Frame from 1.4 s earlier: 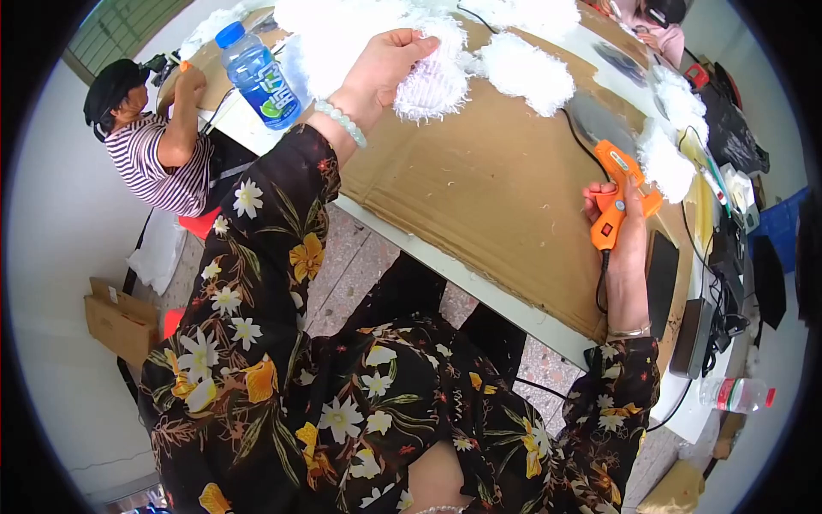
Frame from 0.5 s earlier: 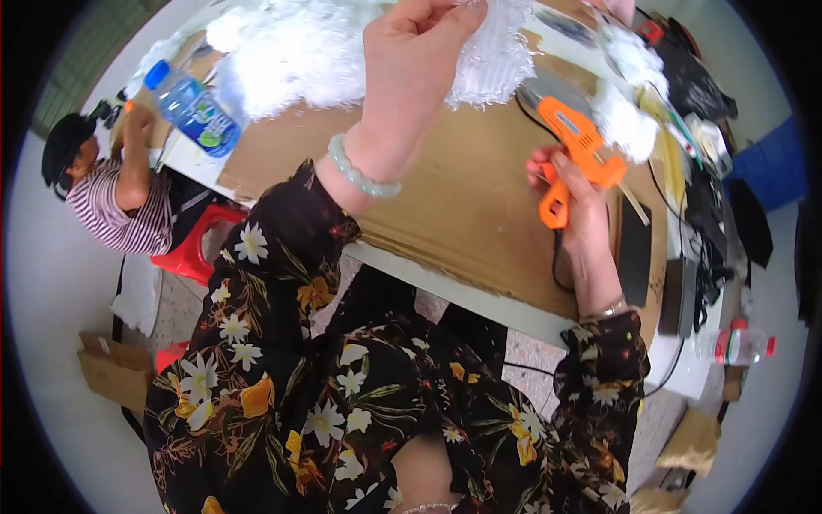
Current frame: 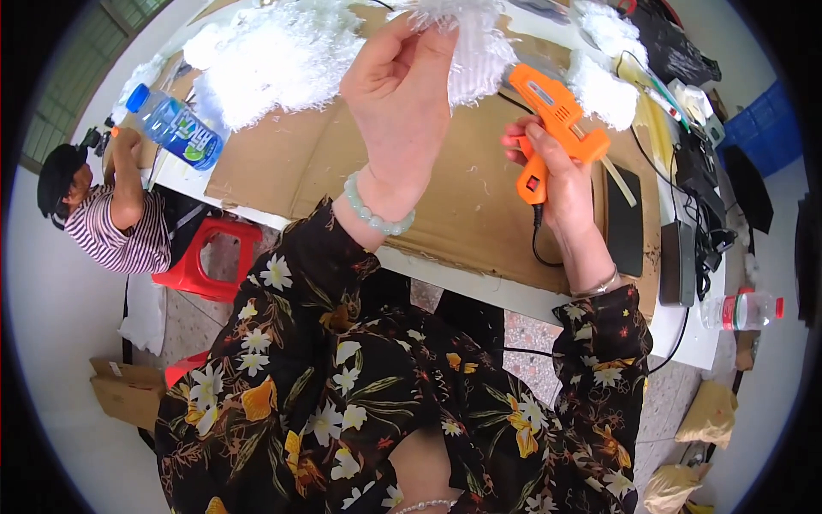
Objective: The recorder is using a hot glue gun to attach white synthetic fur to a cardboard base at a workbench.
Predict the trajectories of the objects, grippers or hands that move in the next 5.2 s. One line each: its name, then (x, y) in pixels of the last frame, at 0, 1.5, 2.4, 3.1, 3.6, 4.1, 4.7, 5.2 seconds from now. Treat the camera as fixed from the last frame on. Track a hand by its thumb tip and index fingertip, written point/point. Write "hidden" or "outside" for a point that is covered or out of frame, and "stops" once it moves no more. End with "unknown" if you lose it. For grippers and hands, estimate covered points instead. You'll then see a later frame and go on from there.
orange hot glue gun: (556, 118) (522, 134) (557, 115) (561, 118) (566, 119) (555, 118) (576, 106) (591, 111)
white fur piece: (473, 51) (426, 42) (457, 96) (487, 113) (482, 125) (487, 140) (506, 110) (528, 104)
left hand: (440, 32)/(427, 21) (402, 40)/(394, 34) (411, 59)/(415, 62) (451, 73)/(451, 77) (446, 82)/(449, 89) (460, 99)/(463, 103) (413, 97)/(427, 101) (495, 144)/(497, 142)
right hand: (534, 128)/(524, 118) (496, 156)/(502, 156) (522, 134)/(528, 126) (516, 136)/(531, 123) (533, 125)/(539, 120) (525, 130)/(531, 118) (539, 115)/(548, 106) (563, 115)/(567, 105)

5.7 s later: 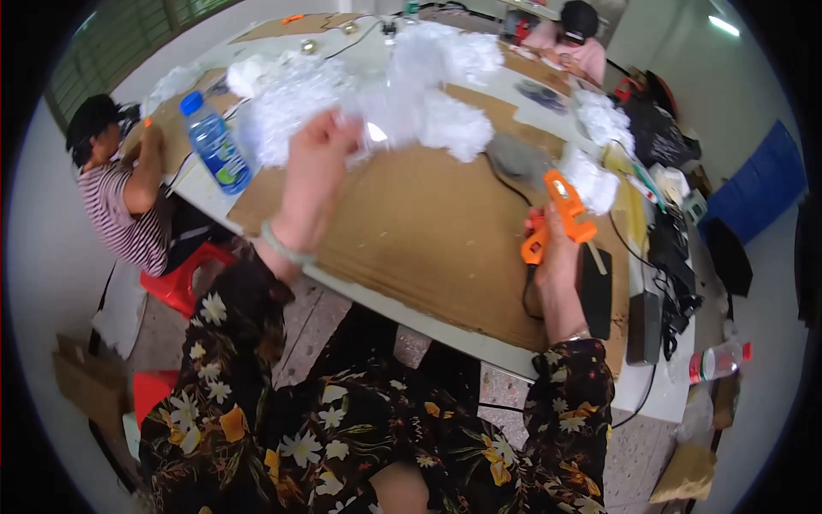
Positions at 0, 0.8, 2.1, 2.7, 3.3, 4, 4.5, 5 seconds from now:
orange hot glue gun: (564, 209) (555, 210) (544, 209) (539, 208) (542, 208) (543, 208) (541, 208) (523, 200)
white fur piece: (398, 96) (292, 27) hidden hidden hidden hidden hidden hidden
white fur piece: hidden hidden hidden (460, 123) (446, 90) (408, 190) (433, 242) (441, 229)
left hand: (354, 121)/(361, 113) (281, 28)/(271, 24) (474, 87)/(477, 78) (461, 114)/(457, 113) (433, 49)/(435, 52) (420, 158)/(421, 159) (425, 224)/(424, 201) (431, 207)/(439, 201)
right hand: (552, 205)/(546, 206) (542, 209)/(537, 210) (534, 204)/(524, 205) (527, 204)/(520, 204) (534, 206)/(523, 210) (538, 204)/(527, 209) (524, 213)/(520, 207) (508, 211)/(502, 205)

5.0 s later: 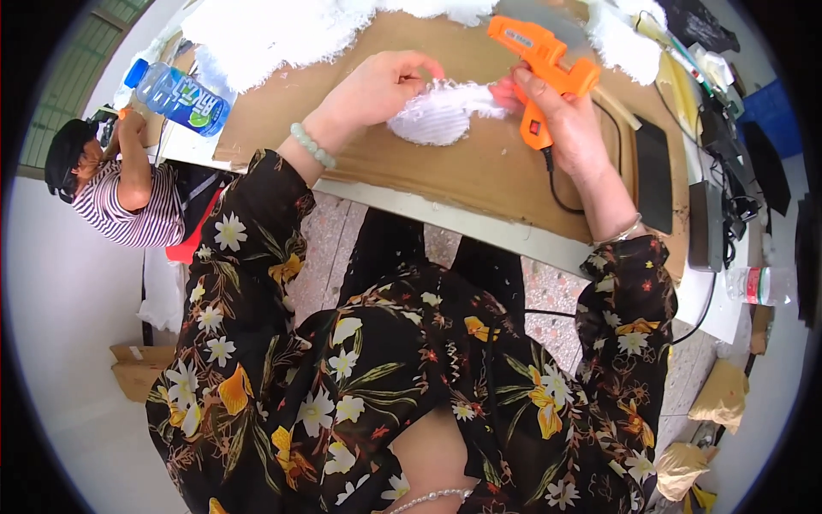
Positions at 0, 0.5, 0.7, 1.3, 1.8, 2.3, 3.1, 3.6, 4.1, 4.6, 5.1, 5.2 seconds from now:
orange hot glue gun: (542, 62) (536, 68) (537, 68) (541, 67) (517, 44) (527, 48) (538, 57) (545, 55) (544, 56) (550, 53) (587, 74) (591, 63)
white fur piece: (443, 111) (435, 105) (432, 99) (442, 83) (437, 88) (457, 102) (441, 81) (448, 75) (462, 78) (473, 79) (512, 118) (507, 119)
left hand: (427, 87)/(436, 78) (409, 83)/(425, 67) (384, 63)/(392, 47) (466, 123)/(467, 107) (466, 146)/(478, 129) (441, 106)/(461, 95) (469, 138)/(482, 103) (483, 118)/(492, 102) (424, 72)/(443, 49) (452, 104)/(447, 95) (488, 148)/(473, 142) (482, 136)/(475, 128)
right hand: (524, 76)/(517, 71) (514, 83)/(511, 77) (517, 80)/(515, 74) (521, 80)/(515, 75) (503, 50)/(491, 45) (512, 51)/(498, 47) (524, 58)/(511, 56) (531, 55)/(516, 50) (526, 59)/(516, 55) (532, 56)/(523, 53) (569, 83)/(561, 76) (577, 78)/(566, 71)

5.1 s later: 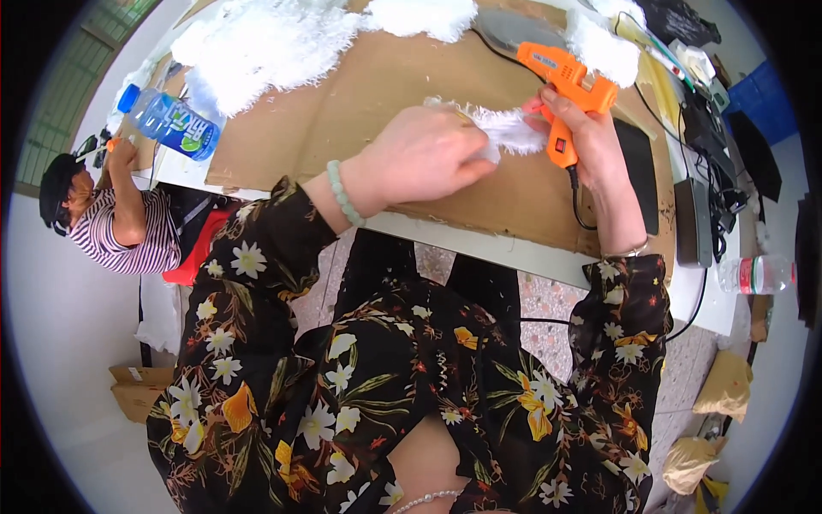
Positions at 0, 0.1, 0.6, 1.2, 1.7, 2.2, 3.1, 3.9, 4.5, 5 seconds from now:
orange hot glue gun: (565, 81) (568, 70) (566, 83) (538, 79) (558, 81) (599, 82) (596, 79) (591, 77) (555, 74) (556, 76)
white fur piece: (495, 130) (491, 132) (499, 130) (472, 129) (474, 114) stops
thin translucent gray mesh piece: hidden hidden hidden hidden hidden (528, 45) hidden (494, 121) (499, 114) (460, 121)
left hand: (472, 160)/(458, 155) (467, 149)/(460, 142) (452, 142)/(481, 117) (436, 143)/(466, 112) (446, 46)/(442, 42) (513, 51)/(516, 35) outside (479, 124)/(499, 115) (483, 139)/(496, 125) (447, 148)/(441, 108)
right hand: (548, 91)/(540, 85) (555, 86)/(545, 79) (550, 89)/(541, 85) (528, 84)/(513, 78) (553, 81)/(535, 75) (587, 78)/(577, 74) (580, 74)/(571, 72) (571, 69)/(570, 65) (541, 75)/(528, 71) (544, 82)/(531, 80)

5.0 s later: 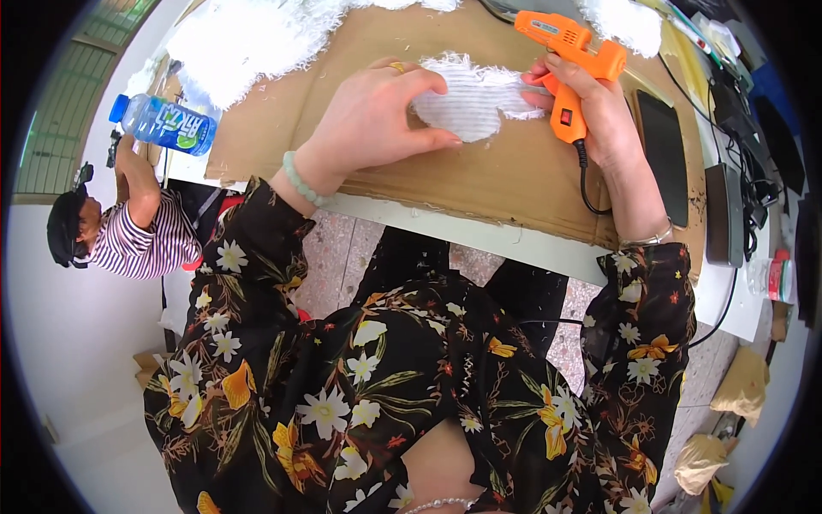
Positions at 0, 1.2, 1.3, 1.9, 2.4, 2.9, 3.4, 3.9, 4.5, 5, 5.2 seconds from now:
orange hot glue gun: (570, 51) (579, 52) (580, 53) (586, 53) (582, 51) (582, 53) (590, 54) (582, 46) (594, 45) (563, 47) (566, 50)
thin translucent gray mesh piece: (462, 103) (472, 100) (472, 101) (468, 99) (463, 96) (465, 98) (468, 97) (465, 98) (467, 98) (478, 89) (478, 89)
left hand: (449, 135)/(440, 89) (447, 110)/(460, 85) (445, 107)/(459, 86) (440, 73)/(450, 69) (429, 69)/(440, 64) (433, 75)/(439, 67) (436, 76)/(443, 70) (431, 74)/(441, 68) (435, 72)/(446, 68) (423, 56)/(433, 51) (385, 47)/(387, 42)
right hand: (557, 58)/(541, 56) (563, 56)/(552, 57) (562, 56)/(552, 58) (571, 51)/(558, 47) (565, 54)/(553, 50) (563, 56)/(553, 53) (568, 56)/(558, 52) (564, 52)/(549, 51) (571, 51)/(557, 45) (549, 55)/(534, 53) (551, 57)/(539, 58)

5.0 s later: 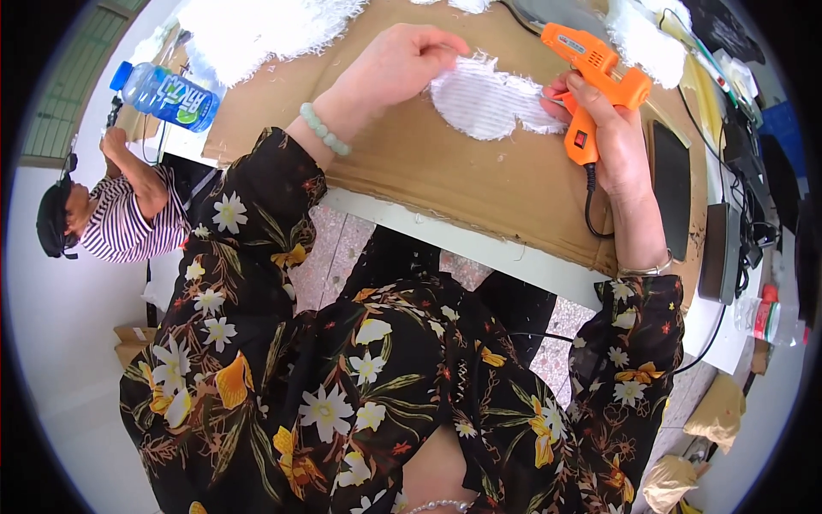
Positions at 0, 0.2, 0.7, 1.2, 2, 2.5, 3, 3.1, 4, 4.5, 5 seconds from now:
orange hot glue gun: (592, 72) (594, 75) (594, 75) (598, 78) (620, 86) (626, 79) (608, 79) (604, 80) (614, 76) (604, 91) (624, 124)
left hand: (449, 57)/(459, 54) (414, 43)/(416, 39) (447, 155)/(452, 129) (461, 158)/(463, 134) (476, 128)/(476, 110) (480, 125)/(481, 108) (478, 122)/(481, 110) (477, 122)/(480, 112) (462, 131)/(473, 119) (450, 68)/(456, 65) (494, 140)/(494, 128)
right hand: (578, 78)/(562, 72) (579, 80)/(566, 78) (581, 79)/(567, 78) (584, 81)/(571, 75) (600, 85)/(593, 80) (604, 79)/(597, 68) unknown

